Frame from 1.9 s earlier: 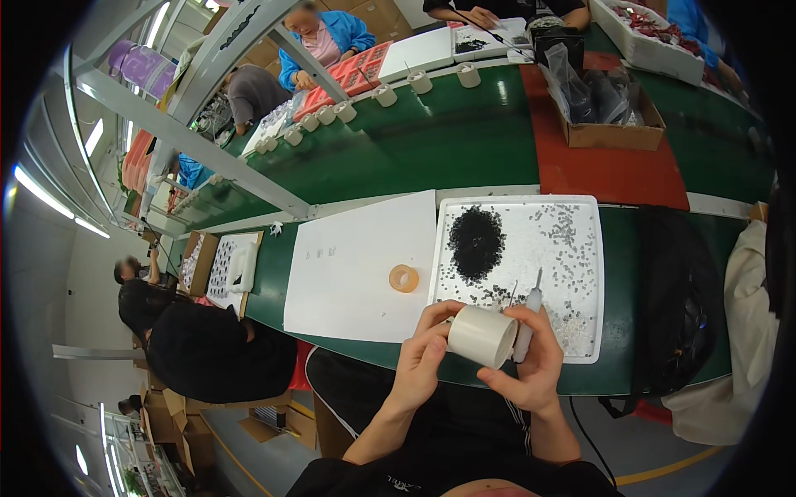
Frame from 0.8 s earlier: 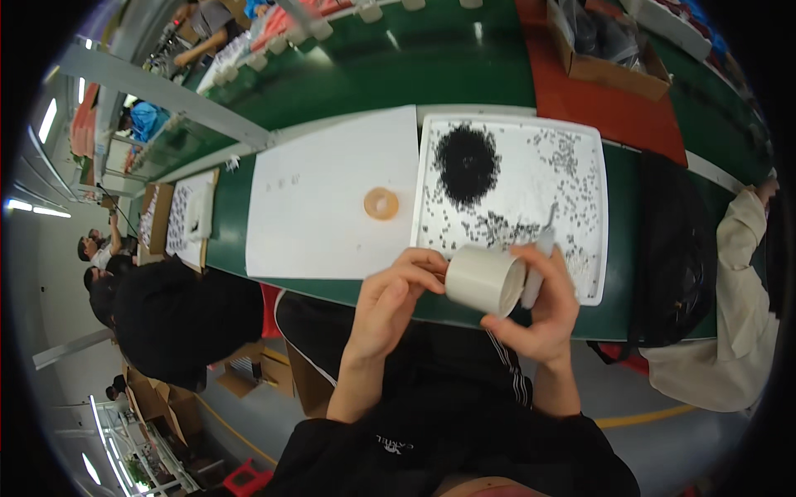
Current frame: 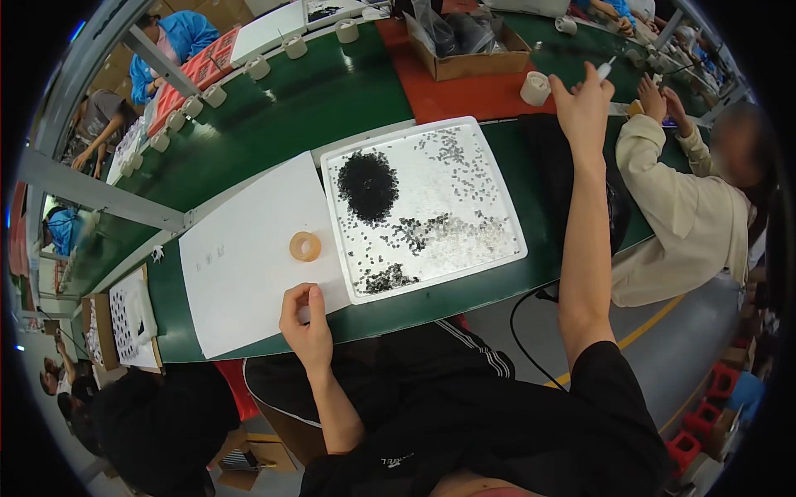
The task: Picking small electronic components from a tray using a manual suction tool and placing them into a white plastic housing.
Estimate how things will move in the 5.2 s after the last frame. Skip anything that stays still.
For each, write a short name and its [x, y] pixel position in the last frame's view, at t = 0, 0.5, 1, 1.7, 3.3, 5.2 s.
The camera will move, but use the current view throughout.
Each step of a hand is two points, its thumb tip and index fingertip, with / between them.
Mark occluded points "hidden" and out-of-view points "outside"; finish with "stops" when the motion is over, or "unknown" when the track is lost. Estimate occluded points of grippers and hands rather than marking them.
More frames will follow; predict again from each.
white pen-shaped suction tool: [601, 73] [551, 115] [560, 249] [557, 249] [475, 255] [466, 267]
white cylindrical plastic housing: [295, 47] [295, 47] [295, 47] hidden [272, 281] hidden
left hand: [313, 291]/[313, 290] [312, 292]/[313, 290] [263, 172]/[266, 175] [299, 59]/[292, 56] [274, 304]/[256, 297] unknown
right hand: [550, 78]/[577, 69] [542, 124]/[541, 106] [542, 254]/[546, 244] [534, 262]/[547, 240] [453, 237]/[463, 252] [441, 250]/[451, 253]

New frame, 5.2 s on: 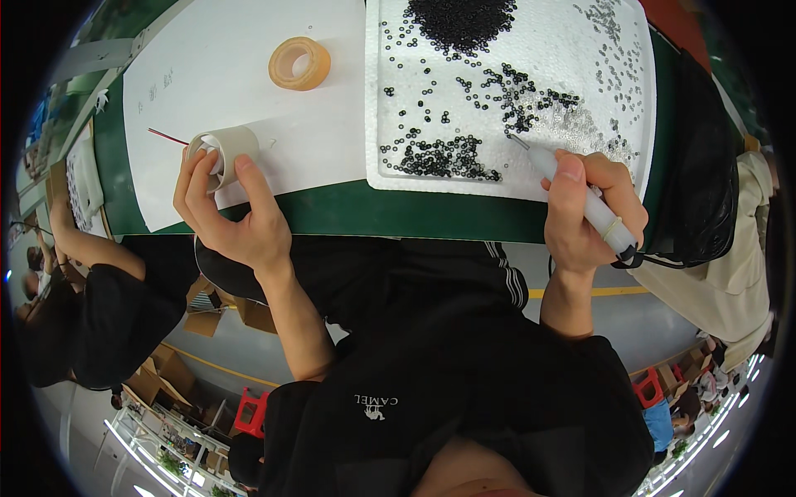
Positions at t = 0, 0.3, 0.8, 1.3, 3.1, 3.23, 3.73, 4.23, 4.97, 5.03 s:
white pen-shaped suction tool: [582, 201] [580, 203] [583, 178] [481, 307] [550, 272] [531, 245] [758, 156] [654, 238] [628, 269] [629, 255]
white cylindrical plastic housing: hidden [225, 156] [215, 153] [260, 189] [378, 234] [448, 291] hidden hidden hidden hidden
right hand: [558, 154]/[565, 164] [560, 159]/[563, 164] [526, 155]/[535, 146] [467, 336]/[443, 285] [543, 305]/[500, 263] [499, 264]/[475, 214] unknown

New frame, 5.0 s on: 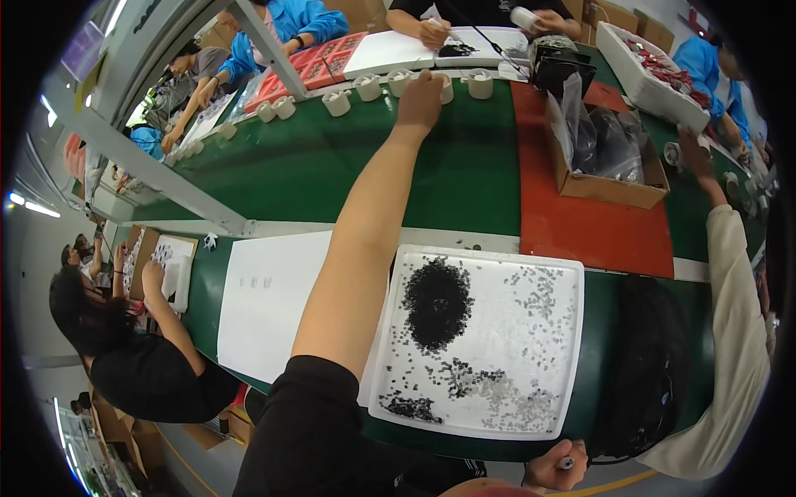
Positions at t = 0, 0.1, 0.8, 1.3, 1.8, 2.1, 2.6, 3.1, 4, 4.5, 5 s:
white pen-shaped suction tool: [566, 463] [566, 453] [590, 422] [490, 443] [474, 444] [474, 448] [477, 447] [485, 440] [476, 430] [403, 465] [347, 472]
white cylindrical plastic housing: [442, 88] [425, 100] [281, 378] [290, 372] [301, 372] [302, 373] [304, 374] [304, 377] [301, 378] [286, 422] [299, 454]
left hand: [441, 90]/[439, 80] [440, 99]/[440, 88] [283, 357]/[273, 349] [292, 368]/[278, 359] [286, 368]/[271, 359] [286, 368]/[271, 359] [286, 368]/[271, 359] [286, 367]/[271, 358] [294, 364]/[273, 360] [248, 391]/[273, 382] [260, 420]/[282, 413]
right hand: [571, 440]/[564, 452] [565, 441]/[561, 451] [580, 424]/[586, 422] [487, 427]/[498, 413] [457, 443]/[482, 425] [463, 442]/[480, 429] [473, 434]/[482, 425] [473, 421]/[481, 419] [461, 409]/[471, 407] [395, 475]/[392, 453] [350, 471]/[348, 454]

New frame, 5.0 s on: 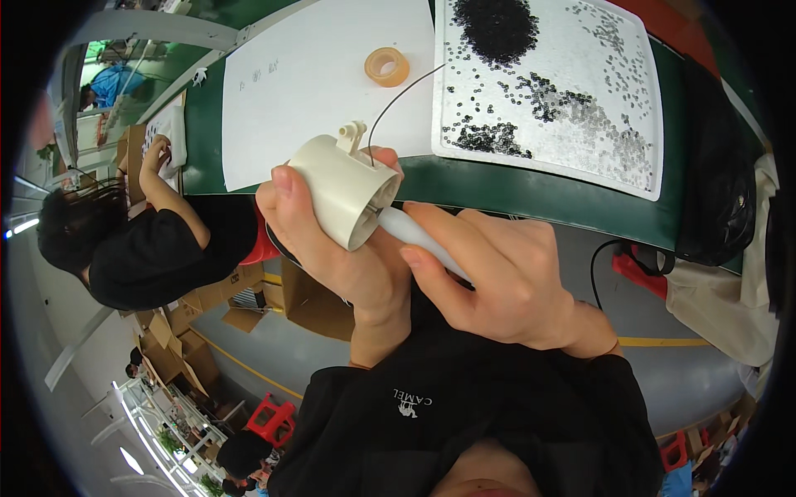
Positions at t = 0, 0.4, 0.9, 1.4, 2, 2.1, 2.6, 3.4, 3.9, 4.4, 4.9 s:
white pen-shaped suction tool: [423, 244] [395, 289] [526, 204] hidden [686, 218] [685, 228] [694, 228] [579, 193] [586, 198] [598, 206] [598, 201]
white cylindrical plastic housing: [345, 191] [292, 255] [485, 239] hidden hidden hidden hidden hidden hidden hidden hidden
white cylindrical plastic housing: hidden hidden hidden hidden hidden hidden outside [329, 91] [336, 93] [339, 95] [340, 98]
left hand: [275, 175]/[311, 162] [263, 207]/[297, 182] [398, 251]/[429, 177] [384, 244]/[451, 197] outside outside outside [305, 144]/[293, 145] [303, 145]/[292, 147] stops
right hand: [426, 244]/[423, 206] [415, 254]/[383, 293] [474, 246]/[472, 208] unknown

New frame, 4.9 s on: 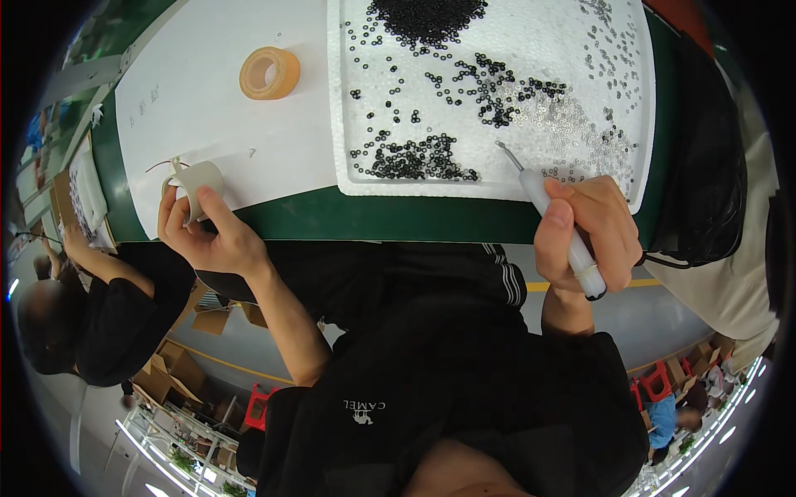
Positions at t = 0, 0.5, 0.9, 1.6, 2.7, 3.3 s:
white pen-shaped suction tool: [562, 234] [562, 228] [572, 233] [588, 190] [565, 229] [565, 232]
white cylindrical plastic housing: [194, 189] [196, 189] [200, 189] [192, 200] [193, 202] [191, 223]

